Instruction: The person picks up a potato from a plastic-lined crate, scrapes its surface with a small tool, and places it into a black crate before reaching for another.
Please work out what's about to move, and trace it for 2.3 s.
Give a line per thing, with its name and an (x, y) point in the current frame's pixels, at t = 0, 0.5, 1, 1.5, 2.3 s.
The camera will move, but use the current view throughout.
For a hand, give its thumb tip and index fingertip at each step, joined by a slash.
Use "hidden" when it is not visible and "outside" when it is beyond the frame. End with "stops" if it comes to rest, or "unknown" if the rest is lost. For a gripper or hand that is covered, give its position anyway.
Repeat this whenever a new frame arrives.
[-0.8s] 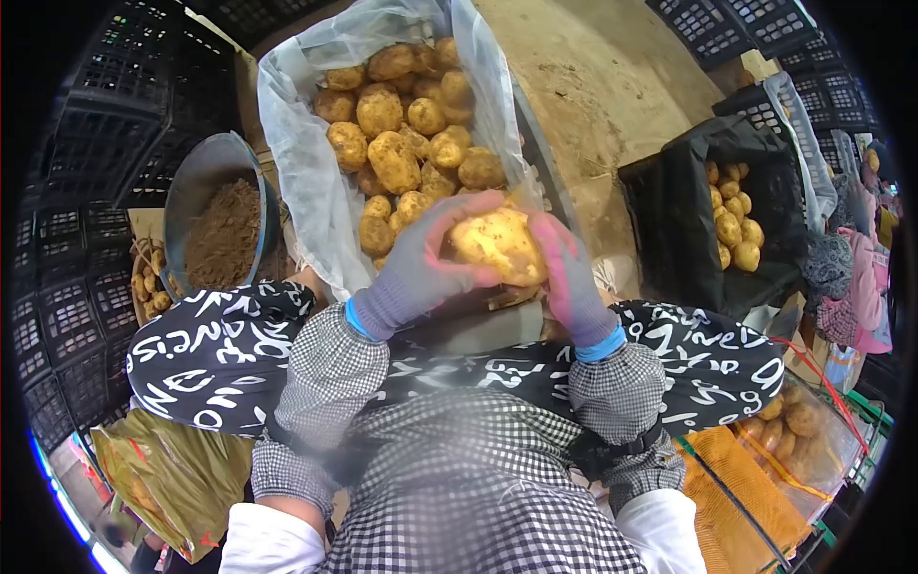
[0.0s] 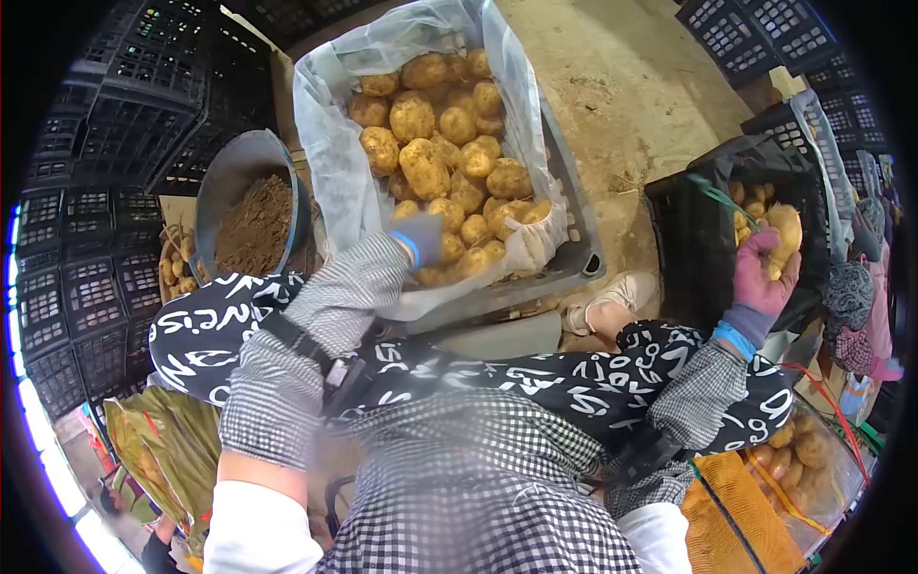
oval yellow potato: hidden (470, 220) (503, 251) (503, 250) (510, 238)
small green scraping tool: (720, 198) (625, 194) (561, 215) hidden hidden
left hand: (441, 242)/(435, 221) (477, 240)/(470, 202) (487, 232)/(494, 205) (480, 220)/(501, 223) (501, 247)/(502, 204)
right hand: (794, 249)/(782, 217) (595, 234)/(598, 199) (509, 285)/(521, 217) (516, 261)/(514, 225) (546, 241)/(538, 215)

